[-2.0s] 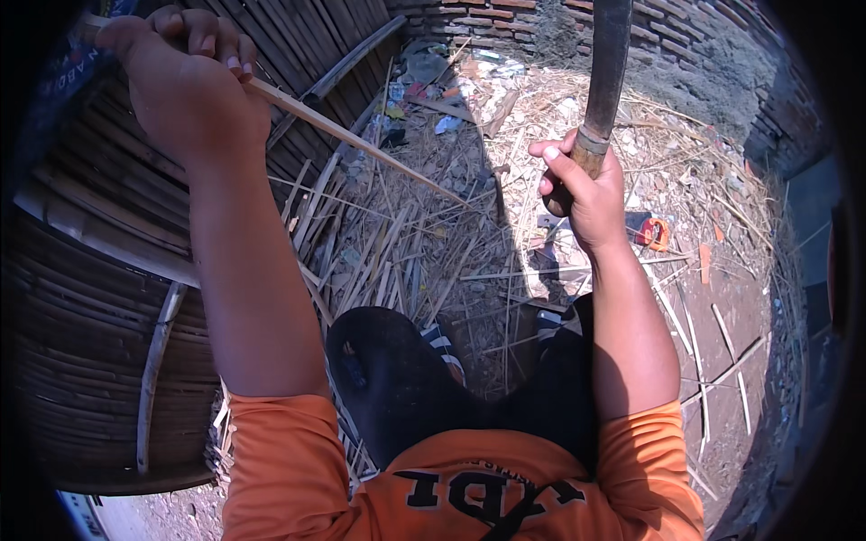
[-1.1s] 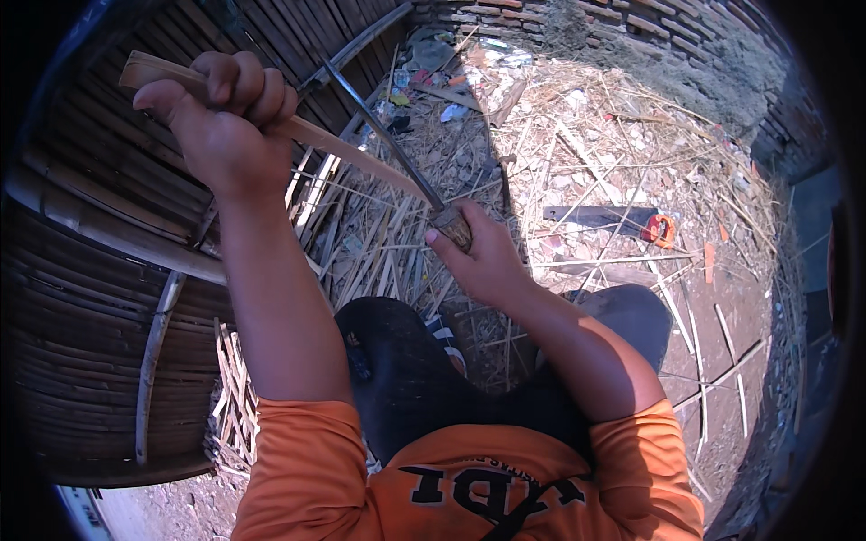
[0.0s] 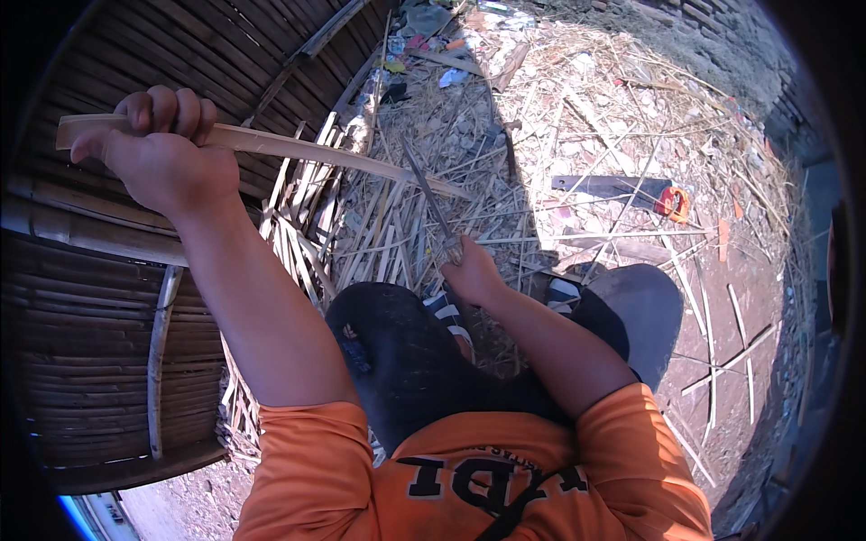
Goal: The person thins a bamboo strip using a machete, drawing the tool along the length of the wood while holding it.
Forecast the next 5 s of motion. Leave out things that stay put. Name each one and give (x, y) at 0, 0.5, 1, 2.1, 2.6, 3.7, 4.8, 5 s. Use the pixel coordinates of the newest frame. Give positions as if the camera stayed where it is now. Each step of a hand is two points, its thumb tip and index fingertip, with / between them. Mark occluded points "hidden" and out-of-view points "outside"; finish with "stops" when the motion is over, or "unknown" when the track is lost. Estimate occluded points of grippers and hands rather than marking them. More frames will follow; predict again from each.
long pale bamboo strip: (277, 145) (263, 151) (257, 130) (280, 147) (293, 160) (267, 200) (261, 219) (262, 222)
machete with wooden handle: (432, 203) (436, 194) (455, 123) (420, 169) (424, 170) (365, 194) (409, 194) (372, 205)
left hand: (71, 157)/(150, 116) (74, 174)/(141, 128) (71, 122)/(109, 97) (104, 176)/(174, 129) (133, 203)/(211, 159) (127, 276)/(169, 258) (106, 283)/(136, 291) (105, 297)/(135, 300)
right hand: (447, 264)/(457, 250) (452, 257)/(463, 241) (464, 205)/(474, 189) (455, 236)/(464, 215) (460, 236)/(468, 213) (418, 250)/(423, 224) (443, 241)/(449, 227) (424, 247)/(428, 227)

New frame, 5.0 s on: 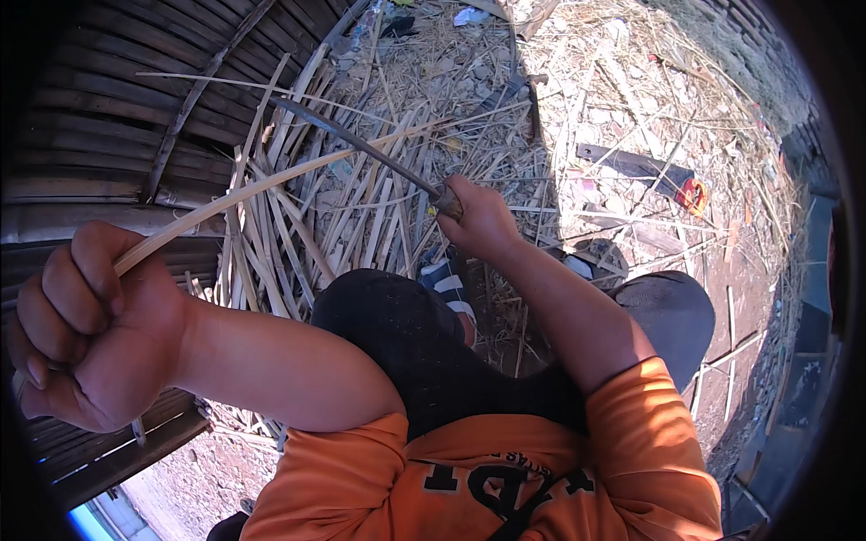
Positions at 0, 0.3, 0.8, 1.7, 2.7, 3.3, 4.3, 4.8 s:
long pale bamboo strip: (227, 200) (229, 190) (240, 197) (250, 202) (260, 203) (247, 188) (261, 196) (256, 193)
machete with wooden handle: (379, 157) (415, 138) (432, 136) (418, 135) (431, 147) (387, 150) (345, 156) (330, 162)
left hand: (30, 383)/(64, 371) (34, 358)/(70, 362) (26, 374)/(65, 376) (42, 384)/(73, 380) (47, 416)/(84, 403) unknown
right hand: (443, 216)/(449, 191) (460, 194)/(467, 175) (471, 192)/(477, 172) (456, 196)/(460, 177) (464, 212)/(471, 196) (436, 213)/(441, 196) (399, 221)/(406, 191) (382, 237)/(390, 204)

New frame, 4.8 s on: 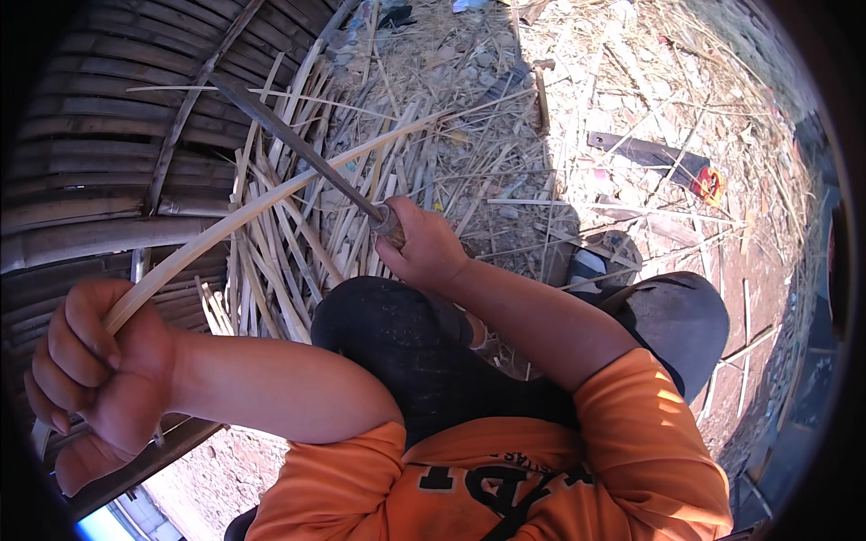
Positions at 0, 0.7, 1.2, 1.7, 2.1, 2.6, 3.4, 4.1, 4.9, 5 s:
long pale bamboo strip: (238, 218) (237, 227) (255, 236) (253, 225) (242, 219) (239, 223) (234, 222) stops
machete with wooden handle: (322, 168) (436, 150) (446, 149) (418, 145) (415, 146) (360, 156) (419, 141) (339, 177) (391, 147) (369, 168)
left hand: (76, 484)/(74, 418) (94, 497)/(84, 421) unknown
right hand: (382, 242)/(388, 208) (448, 214)/(458, 197) (463, 219)/(475, 202) (449, 214)/(458, 193) (444, 216)/(455, 194) (415, 222)/(422, 195) (443, 216)/(455, 193) (407, 227)/(413, 195) (427, 222)/(436, 199) (422, 229)/(430, 202)

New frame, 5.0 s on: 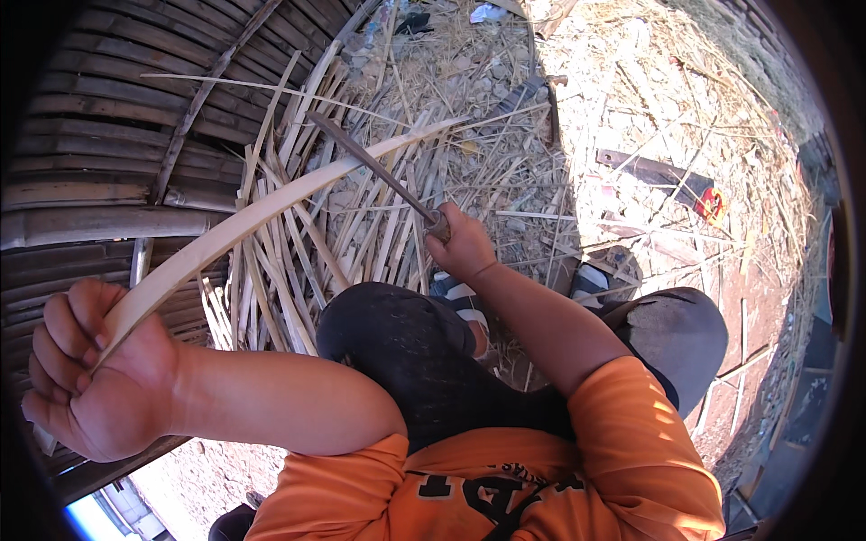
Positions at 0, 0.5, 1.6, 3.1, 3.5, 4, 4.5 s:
long pale bamboo strip: (244, 220) (236, 232) (241, 223) (269, 260) (262, 260) (263, 261) (269, 264)
machete with wooden handle: (382, 173) (412, 162) (449, 163) (406, 148) (435, 164) (455, 165) (451, 165)
left hand: (32, 380)/(79, 398) (34, 359)/(78, 382) (38, 378)/(78, 397) (89, 500)/(113, 464) (86, 492)/(110, 461) (84, 493)/(114, 459) (103, 513)/(121, 481)
right hand: (431, 237)/(440, 211) (441, 227)/(452, 207) (463, 232)/(477, 215) (453, 213)/(454, 191) (468, 226)/(473, 207) (476, 232)/(483, 218) (473, 232)/(478, 217)

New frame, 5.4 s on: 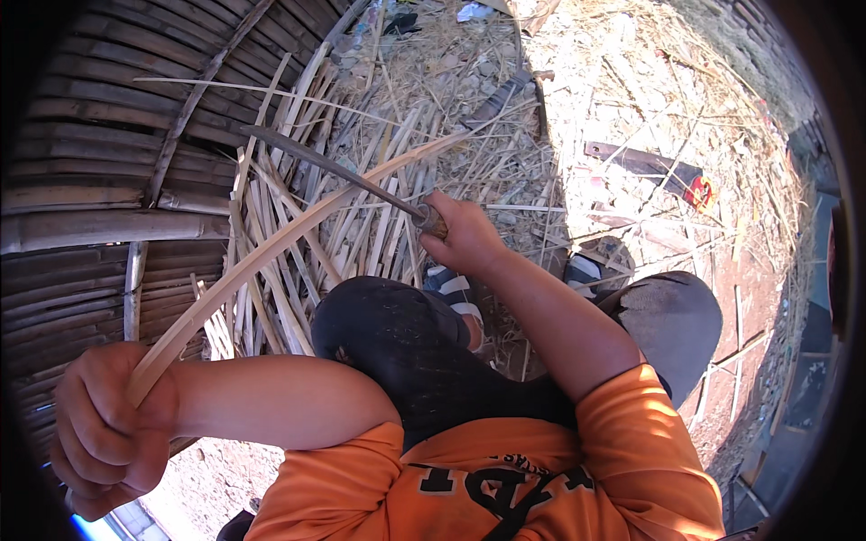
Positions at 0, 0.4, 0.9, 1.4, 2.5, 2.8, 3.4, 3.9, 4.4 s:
long pale bamboo strip: (265, 252) (255, 246) (252, 236) (243, 235) (237, 225) (242, 229) (237, 210) stops
machete with wooden handle: (357, 181) (377, 168) (404, 173) (410, 174) (409, 155) (418, 165) (417, 151) (419, 143) (425, 144)
left hand: (80, 490)/(111, 462) (64, 469)/(94, 453) unknown
right hand: (426, 237)/(433, 211) (431, 235)/(439, 212) (438, 239)/(449, 219) (440, 236)/(450, 218) (436, 226)/(446, 205) (448, 225)/(458, 210) (449, 223)/(458, 205) (451, 217)/(462, 202) (453, 217)/(463, 202)

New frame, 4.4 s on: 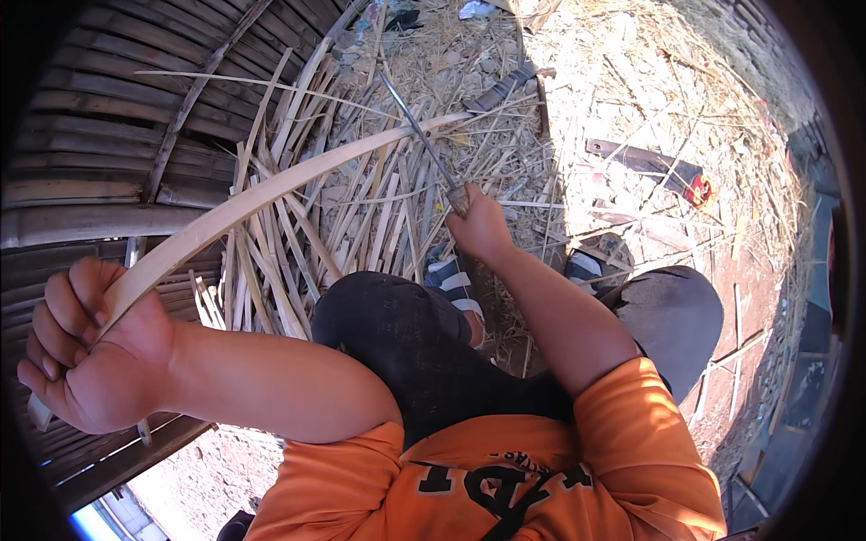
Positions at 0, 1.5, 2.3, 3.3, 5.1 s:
machete with wooden handle: (426, 143) (372, 145) (362, 156) (439, 145) (438, 176)
right hand: (454, 215)/(463, 201) (417, 223)/(425, 204) (426, 216)/(434, 194) (461, 216)/(469, 201) (467, 253)/(477, 236)

